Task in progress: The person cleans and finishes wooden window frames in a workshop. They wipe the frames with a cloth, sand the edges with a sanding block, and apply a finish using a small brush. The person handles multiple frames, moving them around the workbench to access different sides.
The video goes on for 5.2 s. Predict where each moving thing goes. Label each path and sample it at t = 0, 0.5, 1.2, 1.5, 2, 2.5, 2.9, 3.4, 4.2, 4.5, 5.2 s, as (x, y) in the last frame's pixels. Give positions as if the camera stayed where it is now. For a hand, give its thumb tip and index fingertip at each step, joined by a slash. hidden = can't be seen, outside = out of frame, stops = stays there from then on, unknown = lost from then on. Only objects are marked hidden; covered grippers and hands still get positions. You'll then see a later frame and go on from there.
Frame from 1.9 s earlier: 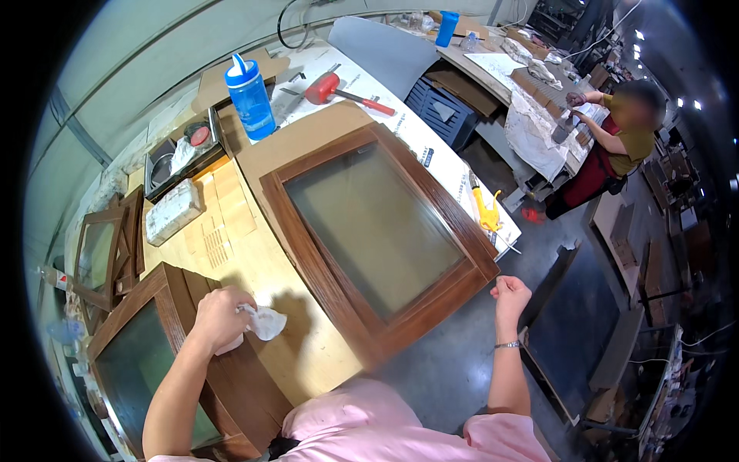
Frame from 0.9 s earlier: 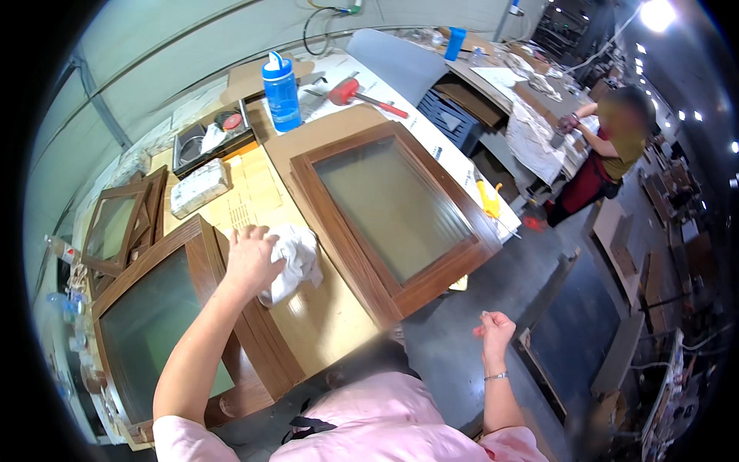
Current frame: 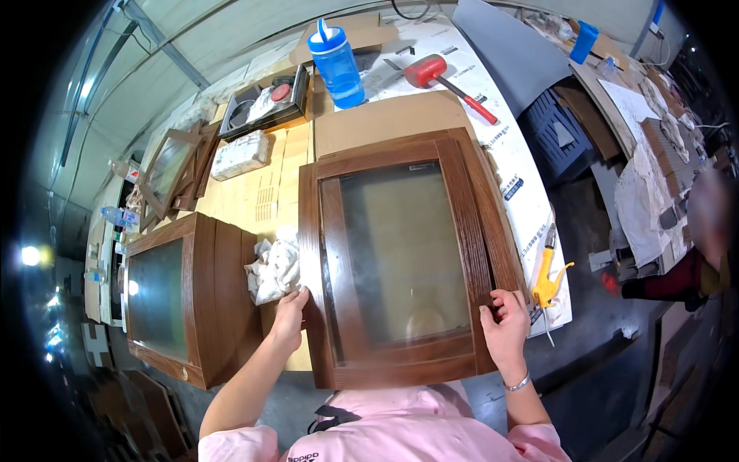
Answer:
wooden frame with glass pane: (395, 256) (396, 259) (398, 229) (401, 194) (404, 241) (431, 252) (441, 271) (427, 254) (418, 246) (415, 247) (411, 245)
left hand: (302, 289)/(311, 293) (299, 283)/(313, 287) (272, 232)/(285, 244) (279, 121)/(274, 154) (365, 111)/(340, 133) (486, 144)/(454, 141) (508, 197)/(491, 187) (508, 210)/(500, 201) (332, 258)/(334, 256) (356, 322)/(357, 317) (353, 352)/(356, 347)
right hand: (484, 308)/(493, 296) (482, 297)/(491, 287) (495, 253)/(495, 242) (479, 276)/(481, 258) (565, 363)/(538, 333) (467, 384)/(457, 364) (437, 382)/(434, 365) (423, 375)/(423, 358) (401, 373)/(395, 374) (392, 370)/(386, 371) (388, 343)/(375, 341)

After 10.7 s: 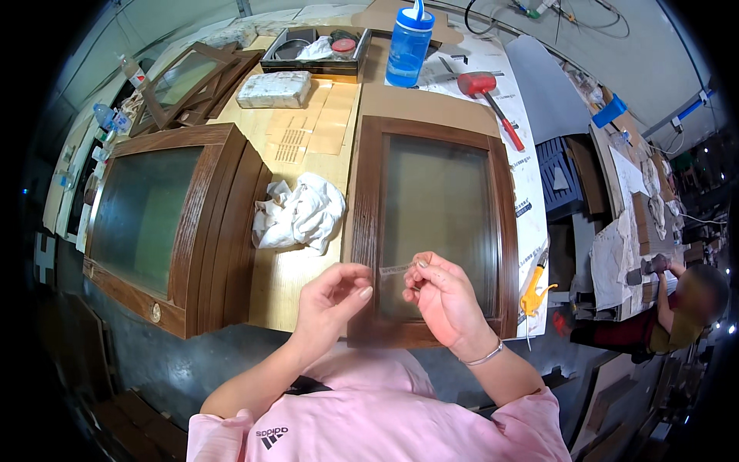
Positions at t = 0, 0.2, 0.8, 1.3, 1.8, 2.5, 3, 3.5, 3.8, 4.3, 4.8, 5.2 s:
small clear plastic strip: (394, 270) (394, 272) (408, 281) (406, 281) (403, 271) (424, 274) (431, 280) (444, 240) (467, 174) (468, 152) stops
left hand: (369, 292)/(369, 274) (373, 288)/(374, 274) (395, 281)/(399, 275) (391, 287)/(396, 281) (389, 260)/(389, 259) (398, 268)/(399, 260) (415, 274)/(412, 271) (429, 234)/(425, 238) (453, 170)/(449, 175) (457, 152)/(452, 154) stops
right hand: (421, 263)/(417, 265) (420, 266)/(417, 269) (411, 283)/(413, 281) (422, 281)/(421, 271) (413, 286)/(411, 276) (439, 285)/(440, 286) (445, 289)/(446, 289) (457, 246)/(457, 249) (477, 178)/(478, 182) (483, 155)/(483, 155) stops

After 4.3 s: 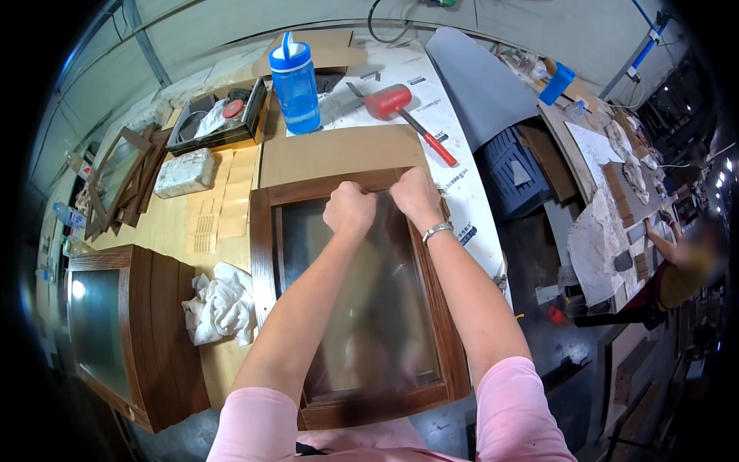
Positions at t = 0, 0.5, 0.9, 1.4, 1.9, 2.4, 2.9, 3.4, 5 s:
white cloth: (221, 305) (221, 305) (221, 305) (221, 305) (221, 305) (221, 305) (221, 305) (221, 305) (131, 348)
left hand: (368, 198)/(364, 200) (371, 201)/(365, 202) (369, 203)/(363, 202) (366, 217)/(376, 204) (370, 216)/(371, 196) (374, 217)/(376, 196) (345, 213)/(347, 208) (257, 306)/(265, 293) unknown
right hand: (401, 190)/(404, 189) (402, 191)/(405, 189) (399, 189)/(404, 187) (403, 190)/(407, 187) (392, 194)/(411, 188) (390, 198)/(412, 190) (375, 190)/(389, 182) (412, 188)/(419, 186) (131, 370)/(133, 362)

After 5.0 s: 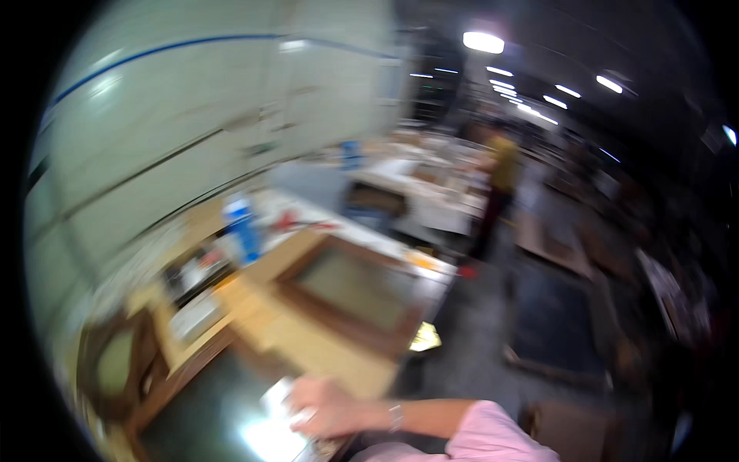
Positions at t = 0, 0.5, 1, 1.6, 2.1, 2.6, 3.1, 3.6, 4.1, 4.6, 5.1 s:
white cloth: (283, 404) (319, 420) (297, 423) (311, 429) (305, 419) (292, 412) (298, 414) (310, 419) (311, 421) (325, 431) (365, 390)
wooden glass frame with hinge holes: (214, 416) (214, 416) (214, 416) (229, 454) (229, 453) (214, 456) (209, 459) (219, 457) (222, 458) (223, 461) (223, 449)
right hand: (297, 422)/(296, 408) outside outside outside outside outside (292, 459)/(280, 460) (306, 461)/outside (313, 461)/outside (321, 436)/(312, 429) (306, 403)/(321, 387)

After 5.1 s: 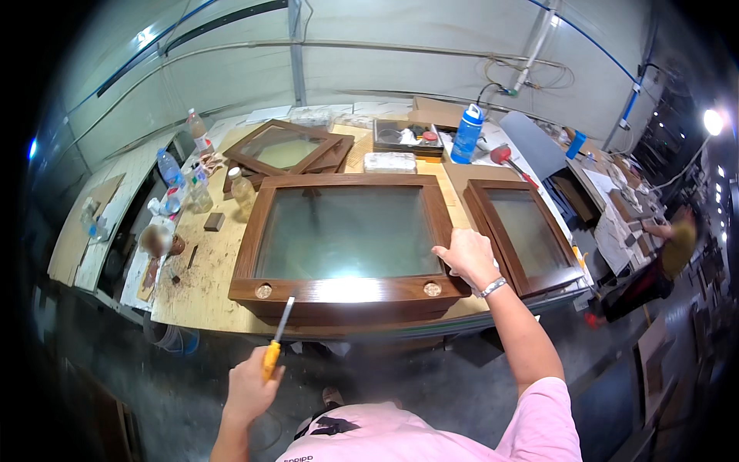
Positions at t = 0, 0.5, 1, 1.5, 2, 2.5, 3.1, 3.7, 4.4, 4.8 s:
white cloth: (483, 277) (489, 272) (496, 266) (502, 260) (500, 262) (503, 269) (498, 259) (365, 252) (345, 255) (343, 254)
wooden glass frame with hinge holes: (344, 234) (347, 239) (365, 243) (364, 247) (358, 247) (360, 248) (355, 249) (311, 217) (326, 217) (319, 222)
yellow air blow gun: (271, 357) (201, 287) (227, 257) (227, 257) (227, 257) (227, 257) (227, 257) (227, 257) (227, 257) hidden
grey sanding block: (176, 281) (176, 281) (176, 281) (203, 235) (260, 169) (247, 222) (226, 306) (248, 245) (269, 180) (243, 221)
left hand: (279, 369)/(270, 355) (212, 298)/(202, 294) (206, 259)/(194, 260) (203, 239)/(203, 232) (264, 178)/(263, 169) (247, 233)/(252, 220) (224, 305)/(226, 285) (251, 259)/(255, 238) (273, 196)/(276, 184) (245, 242)/(249, 231)
right hand: (438, 250)/(457, 251) (451, 240)/(468, 239) (462, 232)/(481, 242) (459, 230)/(478, 241) (457, 233)/(473, 243) (462, 240)/(477, 250) (459, 235)/(476, 246) (380, 235)/(383, 226) (329, 258)/(340, 259) (330, 256)/(340, 254)

